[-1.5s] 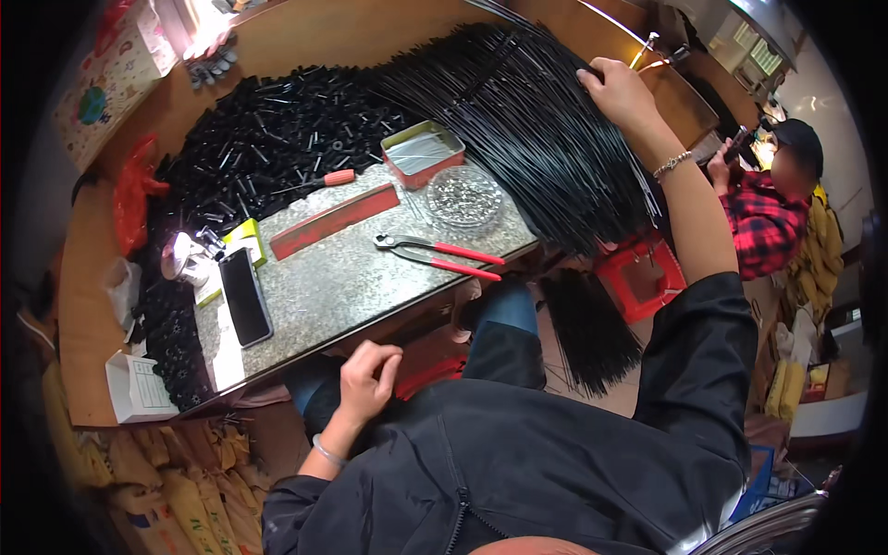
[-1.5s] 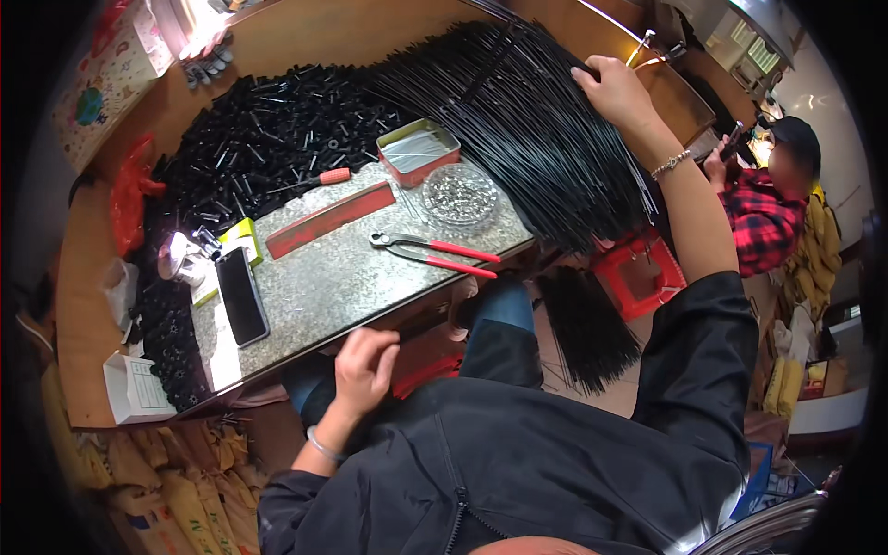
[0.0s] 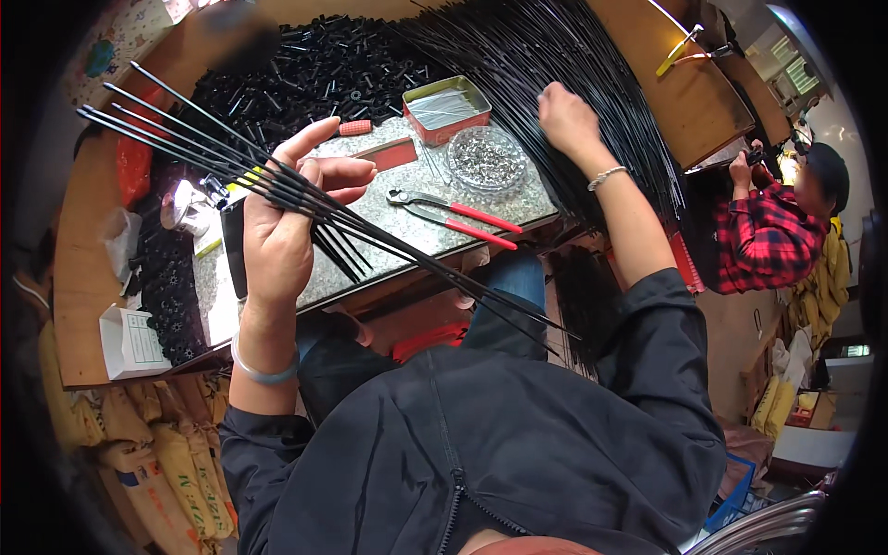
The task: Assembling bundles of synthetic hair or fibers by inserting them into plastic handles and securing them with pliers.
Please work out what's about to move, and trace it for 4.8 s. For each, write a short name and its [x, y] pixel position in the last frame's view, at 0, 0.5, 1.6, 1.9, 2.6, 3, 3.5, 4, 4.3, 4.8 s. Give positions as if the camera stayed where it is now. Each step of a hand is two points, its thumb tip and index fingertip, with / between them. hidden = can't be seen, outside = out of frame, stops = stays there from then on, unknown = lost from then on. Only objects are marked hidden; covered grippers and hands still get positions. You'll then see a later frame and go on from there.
bundle of thin black ribs: [298, 194] [342, 171] [339, 191] [355, 187] [371, 255] [387, 278] [372, 267] [372, 267] [368, 268] [368, 257]
left hand: [306, 158]/[330, 124] [351, 146]/[352, 99] [339, 163]/[347, 140] [334, 164]/[343, 142] [400, 285]/[424, 262] [328, 270]/[286, 214] [259, 232]/[213, 213] [284, 255]/[242, 209] [394, 308]/[407, 244] [394, 295]/[429, 262]
right hand: [541, 98]/[550, 99] [570, 61]/[560, 70] [476, 307]/[450, 325] [472, 314]/[463, 319] [433, 293]/[433, 273] [495, 270]/[488, 261] [607, 509]/[575, 526] [516, 170]/[503, 161] [372, 187]/[384, 169] [350, 196]/[369, 191]

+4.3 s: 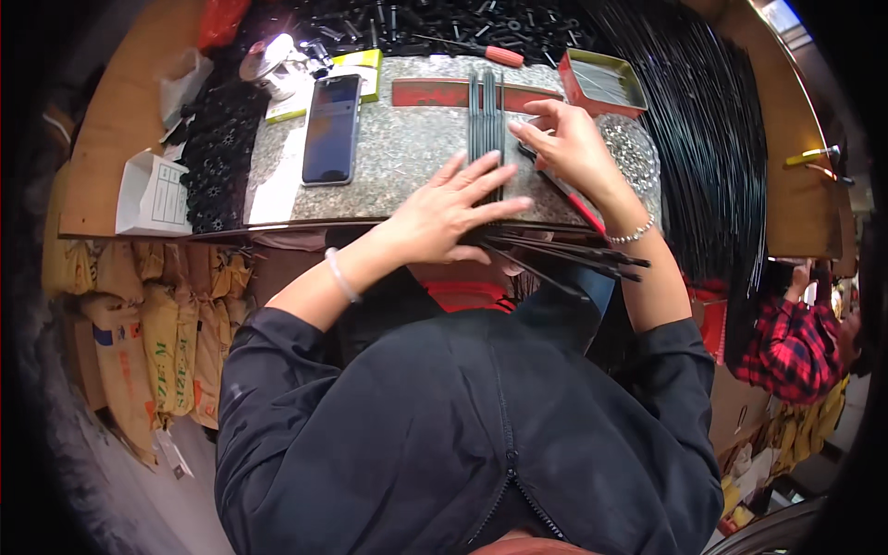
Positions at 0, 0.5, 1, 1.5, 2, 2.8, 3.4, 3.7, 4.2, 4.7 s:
bundle of thin black ribs: [486, 208] [483, 194] [483, 204] [517, 197] [536, 184] [474, 198] [491, 200] [491, 206] stops
thin silver wire: hidden hidden hidden hidden hidden hidden hidden [599, 77] [505, 84] [498, 84]
left hand: [476, 256]/[524, 199] [479, 241]/[536, 226] [491, 236]/[534, 217] [527, 231]/[553, 208] [547, 221]/[573, 197] [491, 242]/[529, 203] [478, 230]/[531, 225] [480, 233]/[536, 233] stops
right hand: [512, 124]/[524, 112] [474, 121]/[496, 126] [501, 91]/[515, 78] [594, 130]/[592, 127] [587, 126]/[588, 123] [622, 165]/[625, 156] [584, 88]/[583, 82] [595, 72]/[598, 69] [515, 81]/[516, 79] [508, 83]/[509, 79]

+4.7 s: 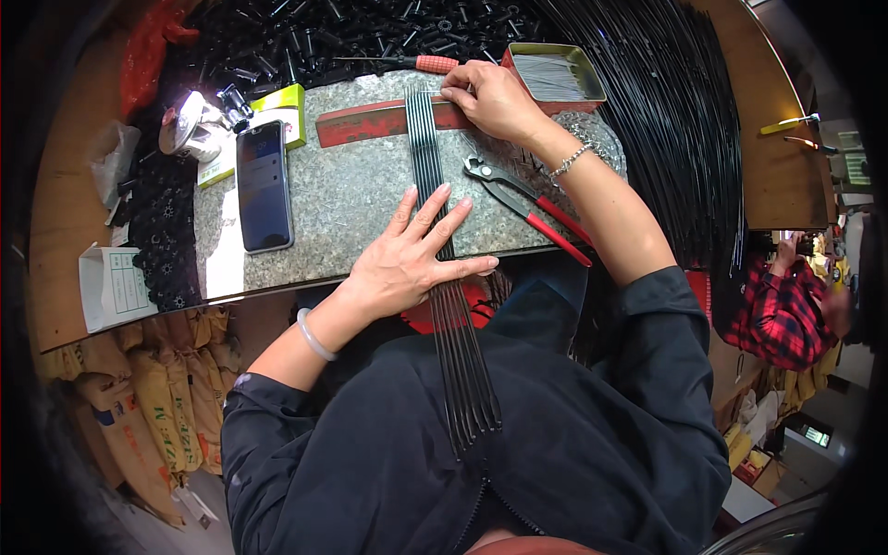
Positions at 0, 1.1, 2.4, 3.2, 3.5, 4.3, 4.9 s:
right hand: [446, 93]/[448, 86] [479, 48]/[483, 39] [438, 84]/[445, 86] [429, 86]/[432, 86] stops

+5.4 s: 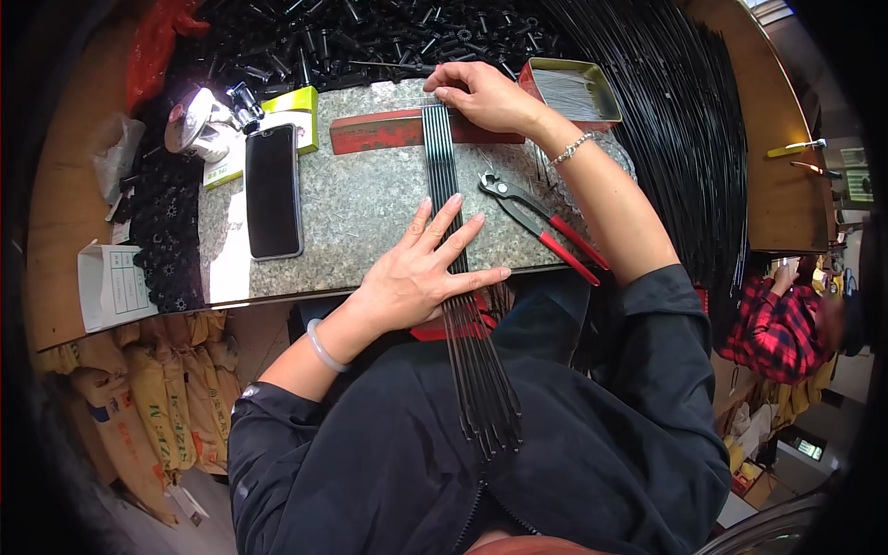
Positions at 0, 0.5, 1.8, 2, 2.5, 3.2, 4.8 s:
bundle of thin black ribs: [455, 272] [452, 270] [478, 331] [485, 339] [482, 343] [481, 347] [573, 388]
thin silver wire: [434, 105] [435, 108] [479, 175] [488, 175] hidden hidden hidden
thin silver wire: hidden [554, 92] [556, 356] [546, 363] [539, 383] [535, 405] hidden
left hand: [462, 287]/[511, 271] [464, 298]/[508, 271] [513, 349]/[528, 311] [519, 358]/[536, 316] [495, 357]/[522, 321] [505, 359]/[521, 322] [510, 366]/[502, 371]
right hand: [434, 93]/[431, 89] [556, 92]/[557, 86] [604, 348]/[612, 360] [591, 356]/[599, 365] [580, 365]/[588, 380] [571, 384]/[583, 391] [703, 415]/[669, 363]

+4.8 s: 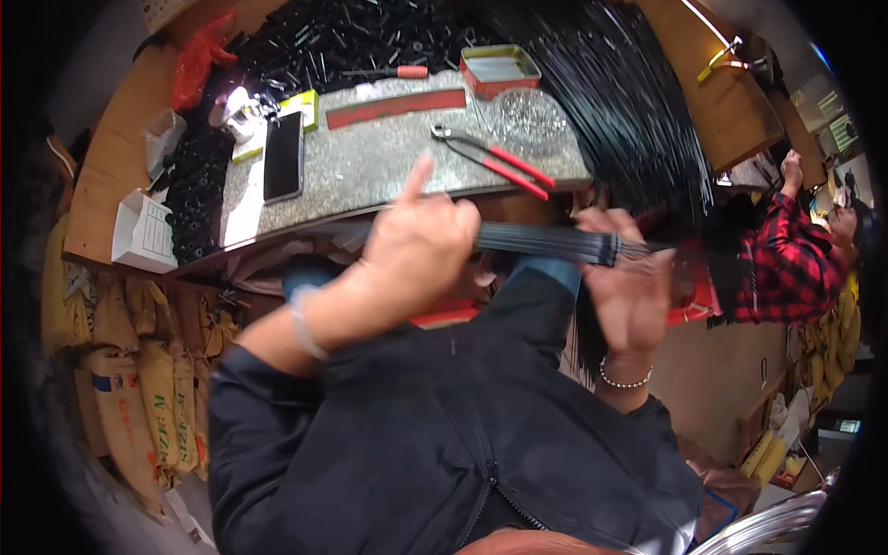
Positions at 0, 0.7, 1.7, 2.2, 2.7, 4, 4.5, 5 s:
bundle of thin black ribs: [513, 239] [456, 222] [459, 295] [457, 279] [460, 285] [453, 333] stops
thin silver wire: hidden hidden [471, 210] [476, 209] [479, 209] [446, 227] [438, 226] [438, 223]
thin silver wire: hidden hidden [466, 202] [474, 202] [478, 202] [439, 218] stops
short black plastic collar: hidden hidden hidden hidden [376, 53] [397, 201] [406, 202] [408, 202]
right hand: [672, 249]/[611, 211] [424, 263]/[420, 268] [460, 214]/[441, 239] [456, 208]/[439, 231] [456, 211]/[439, 232] [439, 245]/[433, 256] stops

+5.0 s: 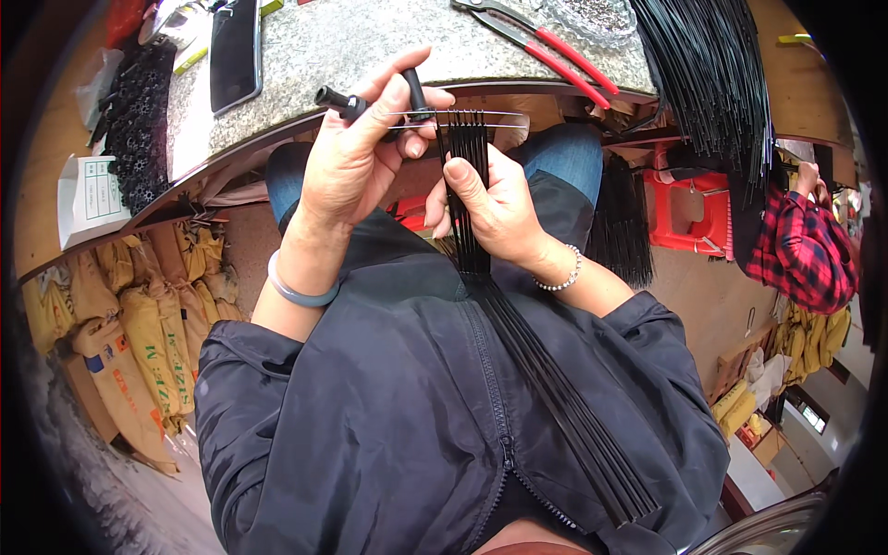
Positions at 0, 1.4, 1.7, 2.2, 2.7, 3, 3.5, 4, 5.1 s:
long black plastic sleeve: [343, 104] [335, 132] [334, 127] [343, 125] [366, 117] [358, 119] [366, 110] [364, 114] [396, 38]
short black plastic collar: [415, 94] [435, 98] stops
left hand: [397, 89]/[422, 52] [376, 103]/[430, 86] [390, 107]/[428, 86] [424, 128]/[427, 88] [425, 127]/[441, 101] [423, 132]/[436, 113] [419, 123]/[436, 113] [422, 130]/[427, 117] [376, 17]/[429, 17]
right hand: [454, 158]/[440, 168] [453, 155]/[435, 156] [446, 158]/[431, 146] [464, 149]/[434, 154] [471, 147]/[427, 154] [471, 144]/[429, 151] [479, 137]/[423, 176] [481, 129]/[427, 206] [468, 131]/[435, 200]

